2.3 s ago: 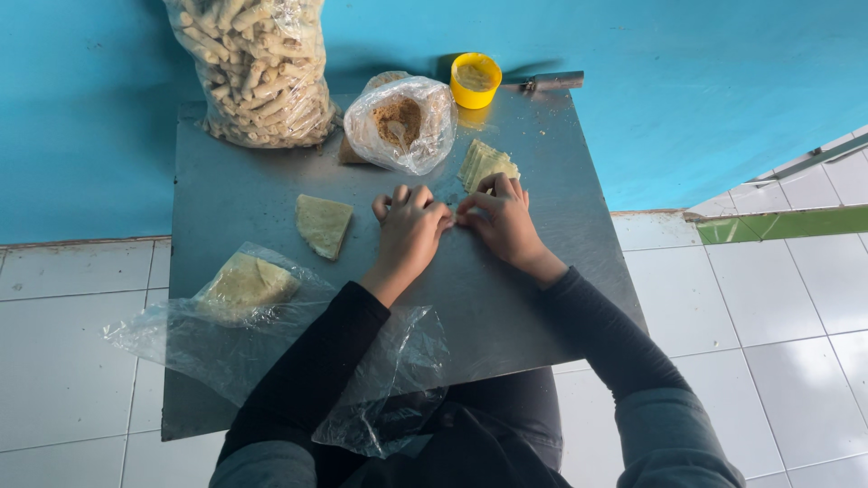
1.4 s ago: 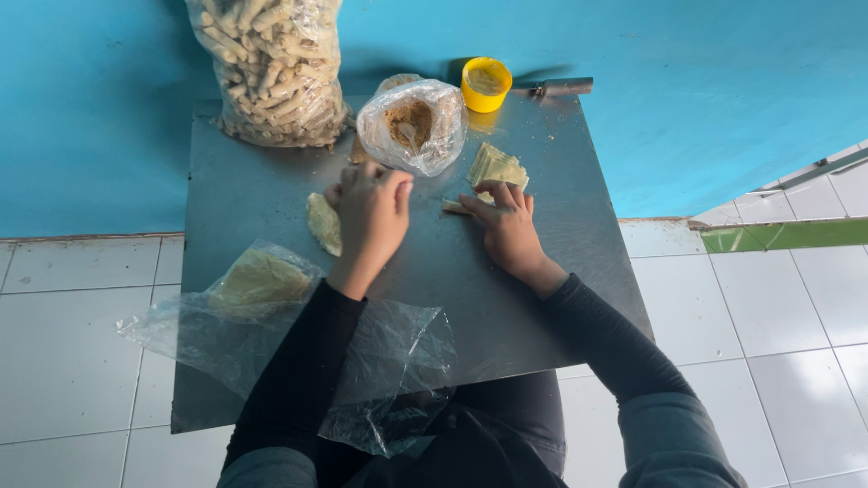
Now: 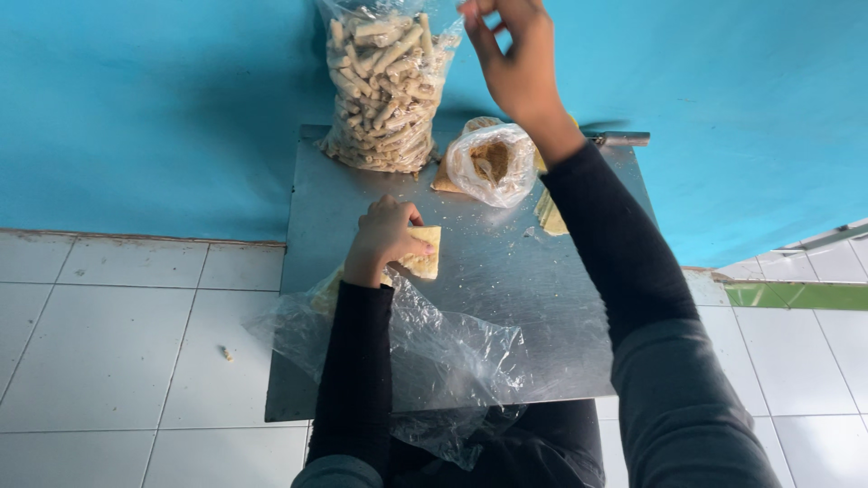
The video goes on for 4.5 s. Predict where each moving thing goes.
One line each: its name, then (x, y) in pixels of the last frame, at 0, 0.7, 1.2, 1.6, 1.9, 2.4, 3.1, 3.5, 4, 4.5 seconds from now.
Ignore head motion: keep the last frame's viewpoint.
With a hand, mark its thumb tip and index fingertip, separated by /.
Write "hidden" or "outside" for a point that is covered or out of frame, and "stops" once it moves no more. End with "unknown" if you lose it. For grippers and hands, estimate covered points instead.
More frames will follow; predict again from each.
stack of pale yellow pastry wrappers: (419, 251) (517, 236) (513, 238) (516, 241) (518, 244) (510, 255) (504, 255) (503, 254) (501, 252) (510, 251)
thin pastry wrapper sheet: hidden hidden hidden hidden hidden hidden (572, 220) (546, 220) (548, 221) (558, 221)
left hand: (429, 252)/(416, 225) (493, 227)/(504, 237) (503, 259)/(506, 234) (501, 259)/(501, 239) (509, 265)/(504, 242) (510, 264)/(495, 249) (484, 253)/(479, 247) (482, 254)/(477, 246) (481, 250)/(475, 244) (491, 253)/(481, 244)
right hand: (464, 13)/(462, 10) (517, 261)/(523, 239) (517, 269)/(521, 246) (513, 273)/(524, 250) (514, 274)/(525, 253) (519, 264)/(518, 257) (587, 217)/(579, 213) (569, 226)/(558, 214) (552, 243)/(543, 234) (514, 280)/(519, 250)

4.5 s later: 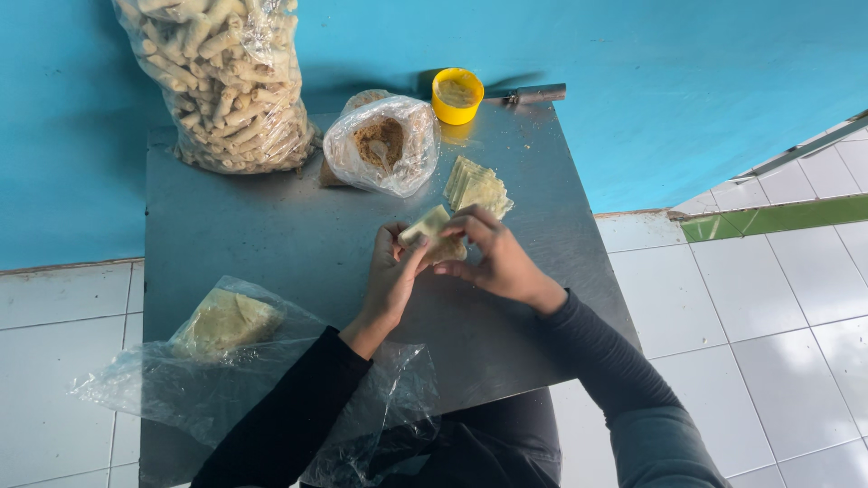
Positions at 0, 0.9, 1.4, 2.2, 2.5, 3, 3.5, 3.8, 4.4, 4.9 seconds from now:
thin pastry wrapper sheet: hidden hidden hidden (483, 200) (522, 177) (481, 198) (481, 197) (489, 195) (489, 195) hidden
left hand: (421, 237)/(412, 227) (443, 256)/(420, 224) (435, 250)/(418, 224) (405, 232)/(406, 229) (403, 228)/(403, 224) (404, 229)/(402, 225) (408, 227)/(406, 224) (420, 233)/(416, 224) (440, 249)/(423, 230) (410, 230)/(403, 225)
right hand: (445, 266)/(444, 234) (451, 259)/(446, 248) (454, 244)/(450, 236) (512, 191)/(500, 190) (545, 176)/(529, 171) (492, 212)/(484, 203) (478, 225)/(477, 207) (450, 268)/(454, 236) (449, 256)/(447, 235) (515, 182)/(512, 177)

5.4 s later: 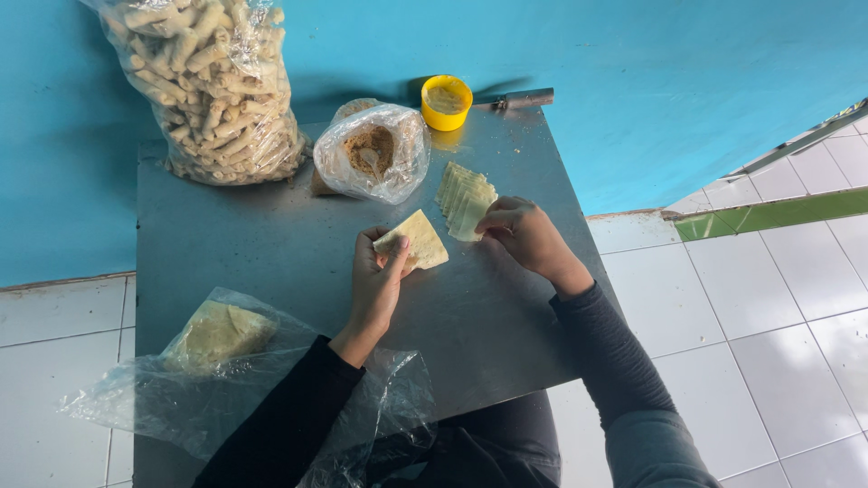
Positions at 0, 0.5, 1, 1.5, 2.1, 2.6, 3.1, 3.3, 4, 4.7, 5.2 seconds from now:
thin pastry wrapper sheet: hidden hidden hidden hidden hidden hidden hidden (437, 235) (432, 237) (489, 200) (503, 200)
left hand: (402, 239)/(395, 233) (404, 241)/(397, 234) (404, 238)/(397, 232) (406, 240)/(399, 233) (407, 239)/(398, 233) (435, 261)/(415, 232) (427, 254)/(408, 237) (422, 250)/(409, 235) (433, 257)/(410, 234) (408, 243)/(394, 229) (409, 243)/(396, 229)
right hand: (486, 235)/(479, 229) (500, 211)/(499, 201) (495, 205)/(495, 195) (478, 251)/(474, 228) (467, 241)/(472, 230) (446, 255)/(442, 246) (447, 258)/(440, 249) (450, 243)/(442, 243) (449, 257)/(440, 250) (505, 208)/(498, 202) (513, 197)/(508, 190)

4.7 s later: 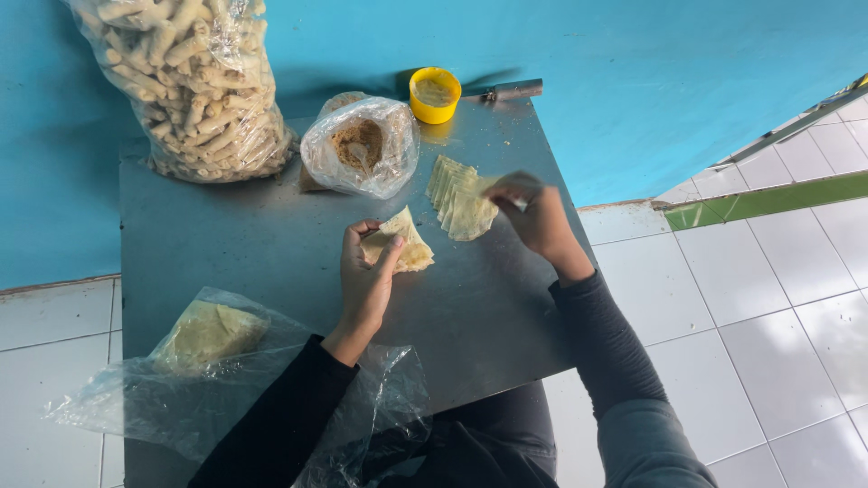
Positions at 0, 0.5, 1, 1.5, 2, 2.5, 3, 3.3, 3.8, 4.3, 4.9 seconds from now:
stack of pale yellow pastry wrappers: (400, 243) (401, 244) (402, 243) (404, 245) (424, 248) (416, 242) (415, 243) (418, 242) (414, 229) (417, 234) (416, 239)
thin pastry wrapper sheet: (477, 194) (491, 193) (464, 214) (468, 223) hidden hidden hidden hidden hidden hidden hidden
thin pastry wrapper sheet: hidden hidden hidden hidden (434, 228) (473, 224) (469, 224) (474, 217) stops
ragged pastry wrapper sheet: hidden hidden hidden hidden hidden hidden hidden (326, 248) (283, 282) stops
left hand: (397, 238)/(382, 225) (398, 238)/(385, 224) (399, 238)/(385, 225) (403, 239)/(390, 226) (421, 257)/(414, 223) (410, 252)/(401, 221) (409, 250)/(401, 219) (417, 263)/(400, 216) (428, 258)/(400, 211) (419, 247)/(395, 209) (431, 253)/(403, 212)
right hand: (493, 201)/(487, 195) (501, 191)/(497, 184) (475, 232)/(470, 229) (473, 229)/(472, 210) (440, 239)/(439, 221) (483, 215)/(480, 206) (474, 226)/(474, 217) (459, 251)/(452, 208) (433, 253)/(429, 237) (438, 241)/(433, 239) (436, 247)/(429, 242)

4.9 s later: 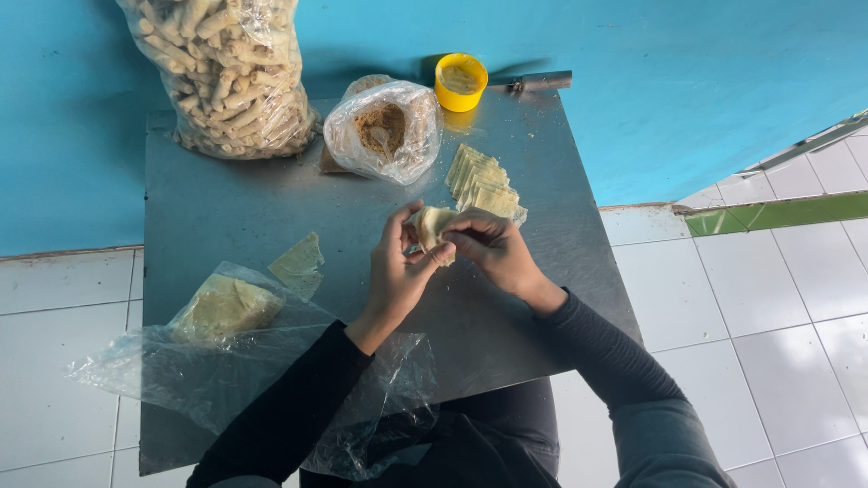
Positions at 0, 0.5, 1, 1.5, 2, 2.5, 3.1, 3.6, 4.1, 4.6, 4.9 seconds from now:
stack of pale yellow pastry wrappers: (433, 230) (432, 230) (430, 226) (422, 219) (424, 220) (439, 229) (442, 228) (449, 238) (449, 240) (448, 224) (444, 223)
thin pastry wrapper sheet: hidden hidden (455, 203) (497, 211) (488, 215) (502, 204) (502, 204) hidden hidden hidden hidden
small translucent wrapper piece: hidden hidden hidden hidden hidden hidden hidden (474, 218) (377, 217) stops
left hand: (448, 245)/(421, 202) (431, 236)/(415, 206) (425, 235)/(412, 203) (413, 230)/(403, 203) (415, 231)/(406, 204) (443, 244)/(430, 207) (442, 246)/(424, 204) (446, 253)/(438, 215) (453, 258)/(458, 234) (435, 235)/(434, 231) (436, 241)/(436, 229)
right hand: (453, 239)/(445, 234) (456, 228)/(450, 227) (471, 212)/(463, 208) (514, 200)/(509, 192) (499, 230)/(490, 227) (456, 259)/(456, 226) (459, 245)/(455, 229) (497, 200)/(497, 196) (449, 252)/(443, 210) (447, 252)/(455, 223) (447, 251)/(453, 226)

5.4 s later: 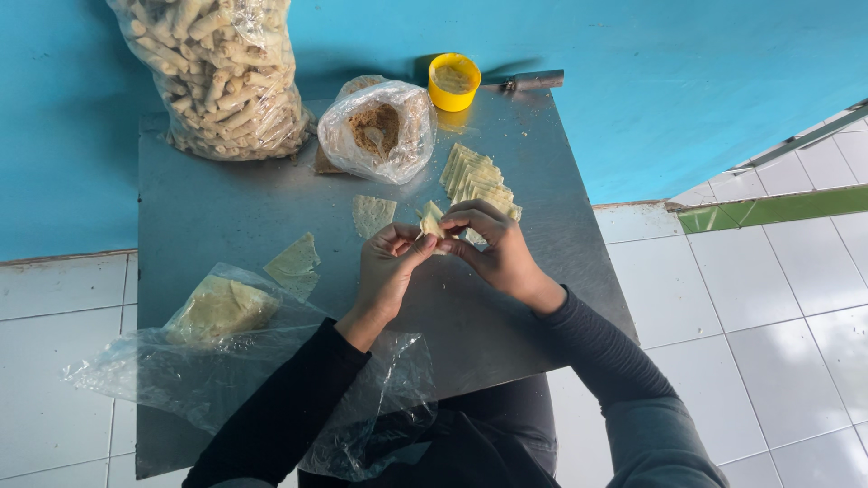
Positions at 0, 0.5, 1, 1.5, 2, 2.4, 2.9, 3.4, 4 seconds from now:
thin pastry wrapper sheet: hidden (478, 195) (497, 207) (523, 176) (487, 218) (496, 210) (496, 210) (496, 210) hidden
thin pastry wrapper sheet: hidden hidden hidden hidden hidden hidden hidden (439, 234) (495, 213)
left hand: (430, 239)/(427, 237) (416, 229)/(422, 224) (406, 224)/(413, 206) (410, 226)/(413, 223) (410, 227)/(416, 219) (417, 229)/(421, 223) (450, 253)/(429, 222) (441, 248)/(423, 231) (417, 229)/(410, 226)
right hand: (446, 244)/(447, 227) (510, 181)/(503, 176) (484, 203)/(457, 234) (519, 180)/(522, 172) (498, 230)/(489, 222) (473, 252)/(477, 217) (459, 249)/(454, 242) (448, 262)/(451, 230) (505, 205)/(498, 197)

